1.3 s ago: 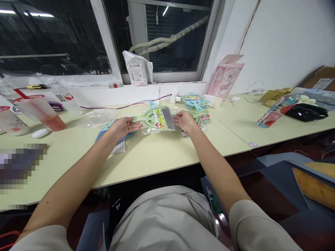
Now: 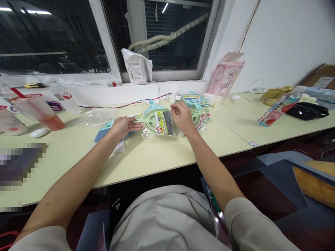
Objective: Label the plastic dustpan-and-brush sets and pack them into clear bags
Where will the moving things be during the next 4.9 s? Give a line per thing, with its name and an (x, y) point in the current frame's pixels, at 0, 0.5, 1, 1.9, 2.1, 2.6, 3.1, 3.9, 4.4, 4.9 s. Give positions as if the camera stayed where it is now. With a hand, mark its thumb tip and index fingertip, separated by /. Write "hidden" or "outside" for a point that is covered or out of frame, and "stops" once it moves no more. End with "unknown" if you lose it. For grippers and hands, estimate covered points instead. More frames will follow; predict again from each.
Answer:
green dustpan-and-brush set in clear bag: (157, 122) (158, 122) (158, 123) (158, 123) (158, 122) (157, 119) (157, 120) (156, 139) (154, 138) (158, 139)
left hand: (135, 119)/(137, 120) (136, 119)/(137, 120) (137, 120)/(138, 120) (137, 120)/(137, 120) (136, 120)/(137, 120) (134, 118)/(135, 118) (134, 120)/(135, 119) (136, 162)/(127, 168) (147, 128)/(150, 116) (147, 129)/(153, 126)
right hand: (173, 111)/(171, 109) (172, 118)/(172, 113) (172, 116)/(174, 112) (167, 113)/(172, 111) (167, 112)/(173, 111) (180, 108)/(181, 106) (174, 117)/(176, 116) (163, 124)/(161, 125) (157, 124)/(152, 123) (158, 127)/(158, 127)

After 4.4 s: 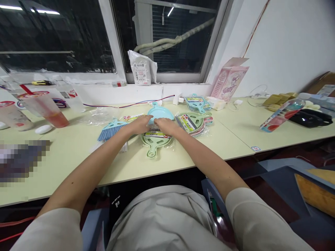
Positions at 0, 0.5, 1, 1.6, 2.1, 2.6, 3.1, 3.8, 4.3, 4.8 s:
left hand: (150, 129)/(153, 117) (150, 130)/(156, 127) (147, 131)/(158, 132) (154, 135)/(156, 138) (150, 132)/(149, 134) (148, 130)/(148, 131) (148, 132)/(148, 131) (157, 132)/(149, 132) (154, 131)/(147, 132) (159, 134)/(159, 136)
right hand: (160, 125)/(155, 124) (161, 128)/(161, 128) (170, 131)/(164, 132) (166, 132)/(166, 135) (165, 132)/(167, 132) (165, 130)/(165, 129) (164, 129)/(163, 128) (158, 132)/(163, 129) (183, 121)/(184, 118) (187, 122)/(187, 121)

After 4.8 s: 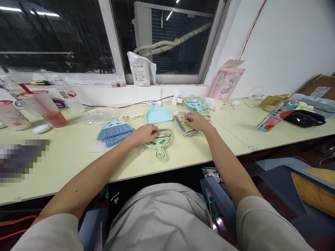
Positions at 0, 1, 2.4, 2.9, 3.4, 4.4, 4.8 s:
green dustpan-and-brush set in clear bag: (159, 139) (156, 148) (154, 144) stops
light blue dustpan: (159, 114) (159, 114) (157, 115) (157, 116) (159, 108) (155, 128) (156, 126)
light blue hand brush: (114, 130) (114, 130) (122, 129) (123, 129) (130, 113) (152, 130) (152, 128)
left hand: (158, 133)/(158, 135) (153, 143)/(157, 136) (118, 127)/(114, 122) (121, 123)/(115, 121) (122, 105)/(123, 107) (153, 116)/(151, 120) (146, 113)/(145, 115)
right hand: (186, 121)/(185, 121) (183, 117)/(183, 122) (166, 116)/(166, 113) (169, 111)/(168, 109) (169, 109)/(167, 104) (152, 123)/(153, 121) (155, 112)/(154, 118)

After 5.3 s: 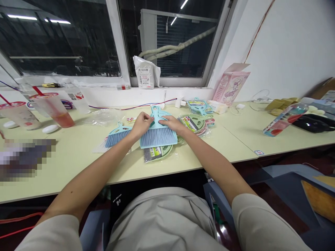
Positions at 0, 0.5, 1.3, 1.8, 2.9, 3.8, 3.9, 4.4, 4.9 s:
light blue dustpan: (159, 129) (159, 130) (165, 119) (164, 120) (160, 124) stops
light blue hand brush: (157, 132) (158, 133) (165, 120) (163, 122) (160, 125) stops
yellow and white paper label: hidden hidden (138, 120) (137, 119) (159, 127) (159, 125) (159, 125) (159, 125) (161, 127)
clear plastic bag: (105, 117) (105, 117) (105, 117) (105, 117) (105, 117) (105, 117) (105, 117) (106, 115) (145, 113)
left hand: (154, 118)/(150, 118) (158, 120)/(153, 124) (134, 122)/(133, 121) (134, 124)/(130, 124) (149, 119)/(150, 119) (123, 112)/(123, 111) (118, 114)/(118, 112) (121, 117)/(115, 120) (133, 117)/(136, 114)
right hand: (157, 123)/(158, 123) (158, 121)/(160, 124) (171, 113)/(171, 114) (169, 114)/(170, 115) (165, 118)/(164, 117) (165, 118)/(166, 116) (165, 117)/(166, 116) (166, 120)/(168, 117) (165, 122)/(164, 121)

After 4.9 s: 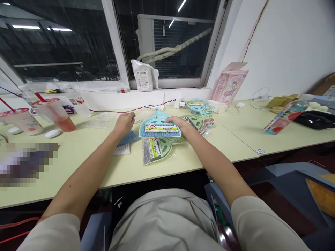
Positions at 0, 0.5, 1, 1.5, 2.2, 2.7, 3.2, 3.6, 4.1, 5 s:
light blue dustpan: (159, 125) (158, 131) (158, 129) (158, 128) (156, 125) (157, 124) (152, 122) (151, 121) (152, 120) (153, 118)
light blue hand brush: (159, 127) (157, 134) (157, 131) (158, 130) (157, 127) (157, 127) (152, 123) (151, 122) (152, 122) (153, 120)
yellow and white paper label: (161, 128) (158, 137) (158, 133) (158, 131) (158, 128) (157, 128) (153, 123) (152, 122) (152, 121) (154, 119)
clear plastic bag: (142, 116) (152, 115) (153, 116) (151, 116) (148, 116) (153, 115) (151, 115) (150, 115) (150, 117) (152, 118)
left hand: (133, 119)/(136, 116) (145, 121)/(147, 122) (147, 121)/(148, 121) (146, 121)/(148, 120) (146, 118)/(134, 115) (148, 121)/(147, 120) (143, 118)/(142, 117) (141, 118)/(141, 116) (142, 119)/(143, 117) (140, 117)/(143, 118)
right hand: (164, 123)/(163, 122) (158, 130)/(159, 130) (160, 126)/(162, 124) (161, 124)/(164, 122) (162, 122)/(165, 118) (161, 122)/(163, 121) (163, 119)/(162, 119) (165, 120)/(166, 120) (166, 119)/(166, 120) (168, 118)/(168, 118)

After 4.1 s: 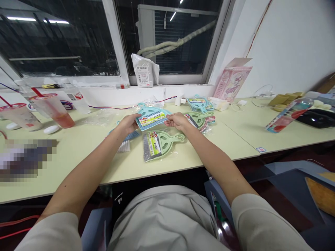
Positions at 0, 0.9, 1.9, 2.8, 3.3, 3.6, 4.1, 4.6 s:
light blue dustpan: (152, 117) (153, 115) (155, 116) (161, 115) stops
light blue hand brush: (152, 119) (153, 117) (155, 117) (161, 115) stops
yellow and white paper label: (152, 118) (154, 116) (155, 117) (167, 114) stops
clear plastic bag: (150, 113) (152, 114) (154, 115) (157, 116) (157, 115) (156, 115) stops
left hand: (142, 116)/(143, 114) (140, 114)/(142, 115) (145, 118)/(147, 116) (153, 114)/(151, 116) (157, 125)/(156, 120) (153, 127)/(154, 120) (156, 127)/(160, 127) (140, 110)/(139, 106)
right hand: (166, 117)/(166, 117) (168, 115)/(168, 115) (168, 112)/(168, 115) (168, 116)/(170, 109) stops

